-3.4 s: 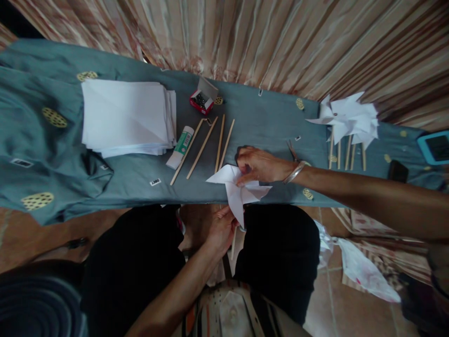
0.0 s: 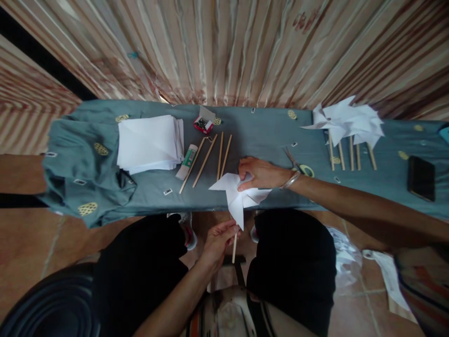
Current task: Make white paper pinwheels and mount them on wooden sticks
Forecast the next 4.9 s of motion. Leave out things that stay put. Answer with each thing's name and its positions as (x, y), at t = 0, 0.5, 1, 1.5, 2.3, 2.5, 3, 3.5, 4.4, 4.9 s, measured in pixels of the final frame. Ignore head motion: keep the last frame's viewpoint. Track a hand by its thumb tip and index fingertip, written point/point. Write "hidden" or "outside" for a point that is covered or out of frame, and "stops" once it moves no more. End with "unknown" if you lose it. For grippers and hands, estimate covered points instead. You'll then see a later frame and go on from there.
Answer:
white paper pinwheel on a wooden stick: (239, 190) (243, 185) (248, 153) (248, 106) (248, 108) (260, 120) (264, 120) (266, 121) (272, 123) (264, 119)
left hand: (241, 227)/(237, 223) (245, 223)/(239, 219) (246, 197)/(238, 193) (254, 155)/(246, 151) (253, 161)/(246, 157) (254, 168)/(248, 164) (256, 170)/(250, 166) stops
right hand: (239, 190)/(242, 183) (241, 179)/(243, 176) (291, 135)/(286, 133) (244, 174)/(242, 177) (263, 153)/(259, 159) (296, 140)/(316, 114) (287, 145)/(292, 125) (290, 143)/(290, 129) (288, 139)/(285, 139) (276, 146)/(270, 152)

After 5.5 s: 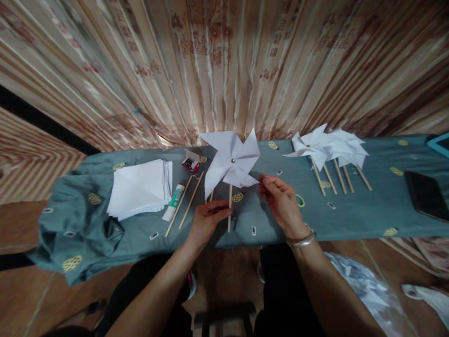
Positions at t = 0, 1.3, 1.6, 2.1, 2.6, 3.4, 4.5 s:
white paper pinwheel on a wooden stick: (233, 161) (235, 162) (243, 167) (238, 164) (229, 159) (230, 158) (239, 166)
right hand: (264, 178)/(262, 179) (264, 179)/(260, 185) (276, 171)/(275, 169) (268, 179)/(269, 183) (252, 187)/(245, 197) (279, 177)/(269, 177) (266, 182)/(264, 186)

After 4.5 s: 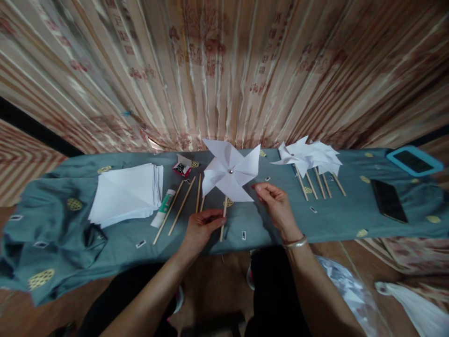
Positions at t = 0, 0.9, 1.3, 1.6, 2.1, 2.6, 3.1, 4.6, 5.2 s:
white paper pinwheel on a wooden stick: (231, 172) (231, 173) (232, 174) (233, 175) (235, 176) (236, 176) (230, 172) (243, 186) (240, 185)
left hand: (227, 220)/(225, 214) (227, 220)/(225, 213) (228, 220)/(225, 214) (228, 221)/(226, 216) (228, 222)/(226, 217) (226, 221)/(224, 214) (225, 218)/(222, 213) (228, 229)/(227, 224) (226, 229)/(226, 225)
right hand: (255, 188)/(254, 192) (253, 188)/(250, 197) (257, 184)/(258, 191) (263, 181)/(263, 185) (265, 179)/(267, 185) (261, 183)/(265, 189) (249, 190)/(256, 199) (272, 166)/(270, 178) (266, 169)/(267, 179)

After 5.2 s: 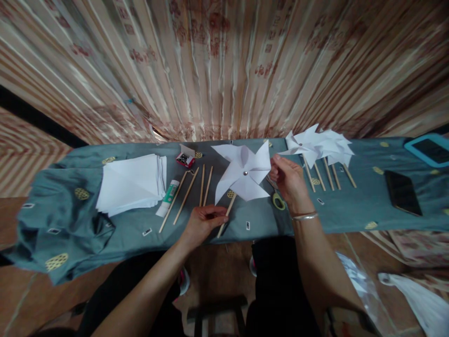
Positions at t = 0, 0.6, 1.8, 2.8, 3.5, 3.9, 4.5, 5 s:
white paper pinwheel on a wooden stick: (245, 174) (237, 166) (226, 146) (299, 140) (294, 147) stops
left hand: (230, 219)/(229, 214) (227, 213)/(225, 208) (233, 197)/(228, 190) (240, 203)/(235, 190) (239, 207)/(236, 197) (224, 211)/(225, 205) (201, 229)/(204, 208) (196, 233)/(191, 205)
right hand: (272, 157)/(273, 168) (260, 169)/(269, 180) (227, 204)/(229, 210) (298, 179)/(303, 187) (299, 180)/(303, 184) (222, 182)/(228, 190) (182, 192)/(182, 193) (124, 212)/(127, 190)

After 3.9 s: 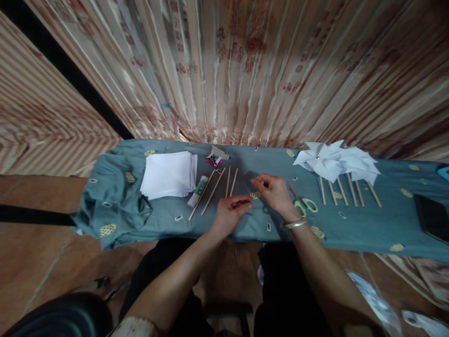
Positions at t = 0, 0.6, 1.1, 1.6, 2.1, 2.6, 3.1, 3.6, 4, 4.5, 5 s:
square white paper sheet: (168, 173) (168, 173) (168, 173) (167, 173) (212, 146) (254, 195) (265, 198) (264, 201) stops
left hand: (255, 205)/(255, 201) (238, 216)/(239, 199) (232, 220)/(229, 194) (232, 220)/(231, 196) (229, 214)/(226, 189) (242, 216)/(244, 194) (255, 214)/(256, 214) (260, 217)/(255, 220) (263, 214)/(264, 218) (264, 213)/(260, 214) (265, 216)/(263, 214)
right hand: (252, 180)/(255, 189) (214, 185)/(213, 186) (162, 196)/(165, 178) (168, 178)/(170, 182) (225, 145)/(229, 150) (268, 214)/(258, 209) (278, 219)/(272, 214) (277, 217)/(275, 218) (278, 212)/(274, 208) (304, 266)/(297, 262) (274, 215)/(272, 217)

